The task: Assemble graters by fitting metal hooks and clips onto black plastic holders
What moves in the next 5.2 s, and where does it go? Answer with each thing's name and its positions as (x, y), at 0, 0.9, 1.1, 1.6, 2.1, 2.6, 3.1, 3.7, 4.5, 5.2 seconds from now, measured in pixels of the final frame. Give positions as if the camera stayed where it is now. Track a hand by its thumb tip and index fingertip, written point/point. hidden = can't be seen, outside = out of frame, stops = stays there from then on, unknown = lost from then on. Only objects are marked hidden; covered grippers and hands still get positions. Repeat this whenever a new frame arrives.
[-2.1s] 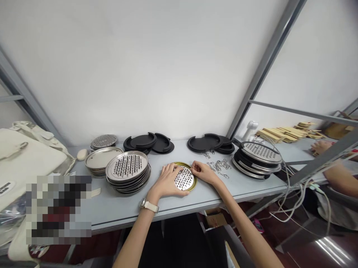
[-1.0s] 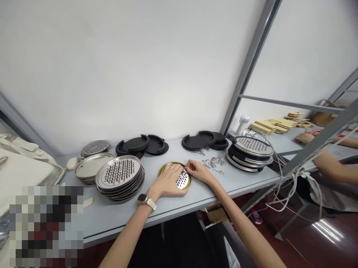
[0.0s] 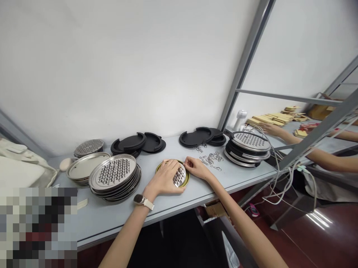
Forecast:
left hand: (185, 188)/(184, 172) (184, 175)/(183, 171) (186, 177)/(184, 171) (184, 175)/(184, 172) (183, 175)/(184, 171) (183, 177)/(187, 169) (184, 177)/(187, 174) (189, 177)/(187, 176) (187, 178)/(189, 174) (182, 177)/(187, 170)

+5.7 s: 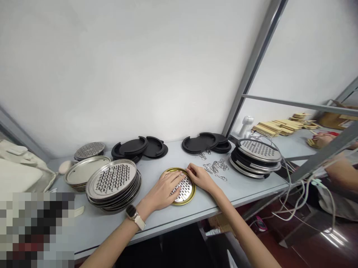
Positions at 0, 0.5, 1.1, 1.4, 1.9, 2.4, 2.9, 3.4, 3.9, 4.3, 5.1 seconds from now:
silver perforated grater lid: (112, 179) (112, 179) (112, 179) (112, 179) (112, 179) (112, 179) (111, 178) (109, 175) (142, 161) (181, 176) (178, 184)
left hand: (180, 188)/(188, 177) (166, 176)/(168, 170) (167, 180)/(171, 175) (168, 181)/(171, 176) (172, 182)/(173, 176) (169, 179)/(172, 176) (124, 188)/(126, 187) (114, 181)/(117, 181) (129, 175)/(133, 176) (166, 164)/(166, 170) (162, 176)/(163, 176)
right hand: (186, 170)/(189, 174) (184, 174)/(187, 172) (184, 176)/(186, 172) (185, 176)/(187, 173) (185, 175)/(187, 174) (184, 172)/(186, 174) (185, 172)/(186, 174) (186, 171)/(186, 173) (190, 166)/(190, 165) (199, 164)/(195, 168) (190, 174)/(191, 176)

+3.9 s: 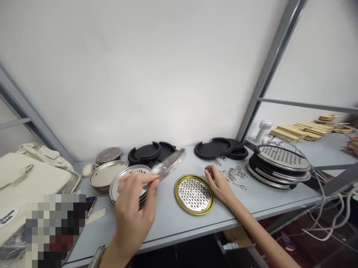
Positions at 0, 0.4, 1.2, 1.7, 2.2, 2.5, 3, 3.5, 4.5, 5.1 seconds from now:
silver perforated grater lid: (163, 167) (197, 182) (194, 190) (194, 191) (194, 192) (194, 193) (195, 194) stops
black plastic holder: (148, 151) (148, 151) (148, 151) (148, 151) (148, 151) (148, 151) (148, 151) (148, 151) (149, 150) (150, 142)
left hand: (154, 181)/(159, 181) (182, 169)/(182, 176) (177, 181)/(178, 182) (177, 183)/(179, 185) (178, 183)/(179, 185) (178, 183)/(180, 186) (178, 184)/(180, 185) (192, 192)/(193, 177) (175, 148)/(174, 149) (157, 149)/(156, 146)
right hand: (206, 173)/(205, 171) (216, 170)/(211, 174) (206, 181)/(207, 182) (207, 183)/(207, 184) (208, 184)/(207, 185) (211, 187)/(208, 187) (211, 187)/(207, 187) (210, 187)/(206, 186) (208, 182)/(212, 190) (209, 182)/(213, 191)

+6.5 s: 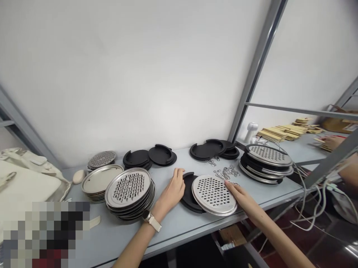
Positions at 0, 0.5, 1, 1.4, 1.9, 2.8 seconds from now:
silver perforated grater lid: (214, 194) (210, 195) (207, 199) (203, 198) (198, 197) (198, 196)
left hand: (183, 181)/(187, 174) (184, 179)/(187, 175) (186, 182)/(190, 181) (187, 182)/(190, 182) stops
right hand: (224, 180)/(220, 186) (220, 184)/(221, 188) (220, 216)/(217, 185) (216, 221)/(212, 183) (210, 224)/(205, 181) (215, 198)/(209, 182)

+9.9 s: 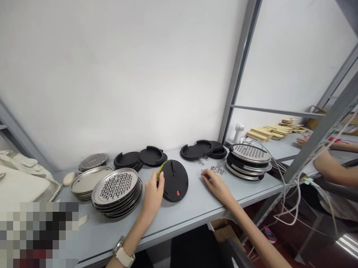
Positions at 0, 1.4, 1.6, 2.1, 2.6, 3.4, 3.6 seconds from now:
black plastic holder: (174, 181) (178, 190) (178, 191) (179, 192) (178, 193) (172, 199) (172, 200)
small metal hook clip: (202, 175) (203, 180) (202, 181) (201, 180) (201, 180) (201, 180) (196, 181)
left hand: (163, 175)/(164, 181) (172, 177)/(171, 177) (170, 175)/(171, 176) (165, 176)/(169, 178) (188, 179)/(186, 177) (185, 188)/(185, 185) (186, 187)/(186, 184)
right hand: (204, 177)/(203, 178) (203, 177)/(202, 179) (202, 177)/(202, 180) (203, 177)/(202, 179) (203, 177)/(202, 180) (202, 176)/(201, 179) (194, 174)/(192, 176)

